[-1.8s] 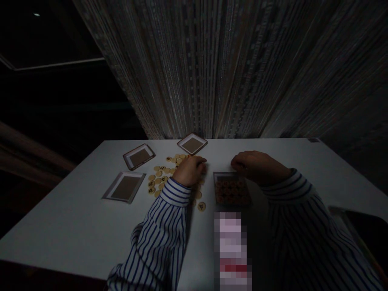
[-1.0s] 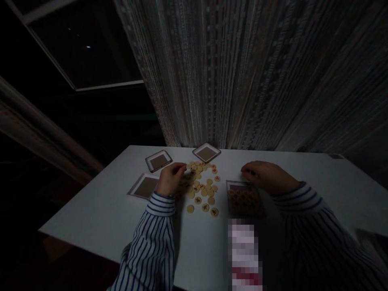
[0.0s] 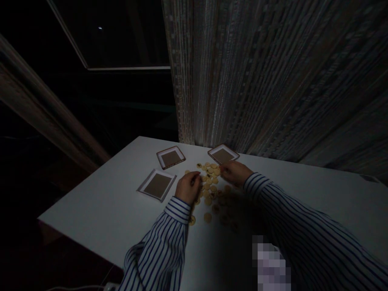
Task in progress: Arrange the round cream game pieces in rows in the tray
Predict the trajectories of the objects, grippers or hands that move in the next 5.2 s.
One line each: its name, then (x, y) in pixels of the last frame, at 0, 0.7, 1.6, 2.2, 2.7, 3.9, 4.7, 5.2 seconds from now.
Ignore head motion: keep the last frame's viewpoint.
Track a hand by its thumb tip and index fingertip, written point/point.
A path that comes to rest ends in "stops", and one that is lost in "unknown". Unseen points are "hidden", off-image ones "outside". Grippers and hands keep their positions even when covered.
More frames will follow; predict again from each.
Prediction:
round cream game piece with red character: hidden (217, 169) (226, 165) (224, 170) hidden hidden hidden hidden
left hand: (199, 177)/(201, 174) (200, 175)/(203, 171) (225, 169)/(224, 161) (225, 172)/(225, 168) (222, 179)/(221, 181) (214, 174)/(215, 169) (211, 173)/(212, 167) (214, 173)/(215, 166)
right hand: (222, 174)/(222, 173) (216, 171)/(217, 172) (227, 163)/(228, 165) (234, 162)/(234, 164) (245, 167)/(244, 168) (229, 175)/(226, 174) (223, 175)/(221, 174) (221, 172)/(220, 173)

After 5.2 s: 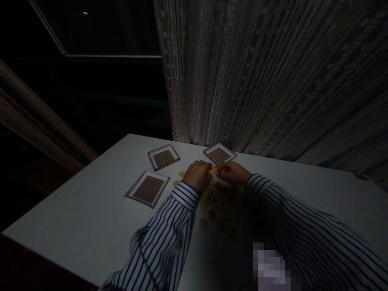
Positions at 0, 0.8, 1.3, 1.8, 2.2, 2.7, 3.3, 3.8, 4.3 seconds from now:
round cream game piece with black character: hidden hidden hidden hidden hidden hidden (234, 182) (232, 174) (232, 177)
left hand: (210, 175)/(212, 167) (221, 173)/(221, 165) (220, 175)/(220, 171) (224, 179)/(221, 179) (226, 185)/(228, 182) (226, 191)/(229, 196) (235, 185)/(238, 181) (234, 174)/(231, 171) (236, 177)/(232, 173)
right hand: (218, 174)/(217, 174) (222, 166)/(223, 168) (230, 169)/(230, 170) (243, 175)/(242, 176) (245, 177)/(243, 177) (249, 180)/(248, 178) (251, 180)/(249, 179) (245, 178)/(242, 177) (235, 183)/(231, 179)

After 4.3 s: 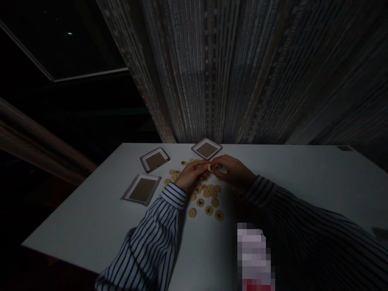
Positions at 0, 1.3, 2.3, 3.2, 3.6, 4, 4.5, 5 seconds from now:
round cream game piece with black character: (210, 167) (212, 179) (212, 181) hidden hidden hidden hidden hidden
left hand: (211, 166)/(211, 164) (208, 198)/(206, 195) (200, 185)/(199, 181) (199, 187)/(200, 185) (184, 183)/(184, 180) (184, 175)/(185, 170) (182, 170)/(183, 165) (180, 167)/(182, 162)
right hand: (212, 171)/(210, 169) (214, 182)/(214, 182) (217, 178)/(216, 179) (202, 190)/(199, 183) (206, 195)/(205, 189) (205, 198)/(207, 194) (196, 168)/(193, 168) (190, 160)/(189, 161)

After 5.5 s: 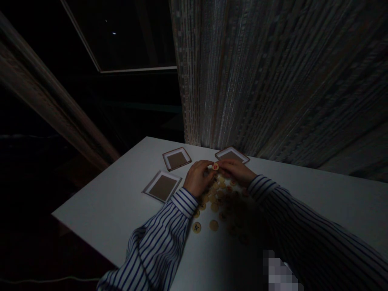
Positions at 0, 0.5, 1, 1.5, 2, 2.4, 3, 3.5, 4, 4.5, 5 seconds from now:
round cream game piece with red character: (215, 167) (206, 169) hidden hidden hidden hidden hidden hidden hidden (208, 176) (208, 176)
round cream game piece with red character: hidden hidden hidden hidden (220, 166) (222, 164) (221, 165) (226, 167) (246, 184) (279, 194) (294, 192)
left hand: (214, 172)/(215, 164) (207, 170)/(206, 167) (207, 175)/(205, 175) (207, 176)/(204, 174) (211, 170)/(211, 165) (219, 169)/(218, 161) (221, 168)/(221, 164) (227, 171)/(226, 165) (247, 189)/(248, 181) (279, 200)/(280, 191) (292, 197)/(293, 188)
right hand: (217, 165)/(214, 168) (220, 163)/(219, 167) (228, 169)/(224, 168) (222, 171)/(220, 171) (220, 164)/(219, 166) (223, 162)/(222, 165) (225, 162)/(224, 166) (239, 167)/(237, 169) (282, 181)/(274, 180) (303, 198)/(293, 194) (303, 195)/(300, 194)

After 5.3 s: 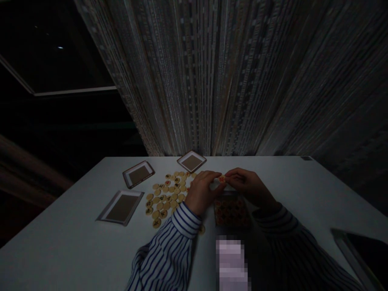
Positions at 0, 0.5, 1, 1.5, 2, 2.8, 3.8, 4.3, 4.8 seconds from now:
left hand: (223, 184)/(223, 176) (221, 180)/(222, 182) (219, 179)/(220, 181) (216, 175)/(217, 176) (217, 176)/(218, 177) (220, 178)/(218, 179) (216, 175)/(215, 175) (219, 177)/(218, 177) (221, 179)/(220, 178)
right hand: (224, 178)/(225, 178) (224, 182)/(222, 183) (223, 181)/(221, 182) stops

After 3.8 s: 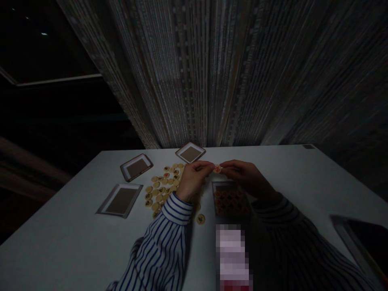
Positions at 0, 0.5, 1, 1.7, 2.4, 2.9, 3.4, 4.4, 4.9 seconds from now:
round cream game piece with red character: (217, 169) (220, 170) (220, 172) (219, 170) (219, 173) (221, 177) (219, 184) (216, 187) (216, 188)
left hand: (215, 166)/(214, 166) (218, 168)/(217, 169) (220, 170)/(219, 170) (217, 167)/(218, 168) (216, 170)/(217, 169) (209, 188)/(212, 185) (209, 196)/(212, 191) stops
right hand: (222, 171)/(218, 168) (222, 171)/(219, 169) (223, 171)/(218, 171) (219, 176)/(215, 169) (219, 177)/(217, 171) (222, 181)/(219, 175) (219, 185)/(219, 183) (216, 186)/(220, 188) (217, 187)/(222, 188)

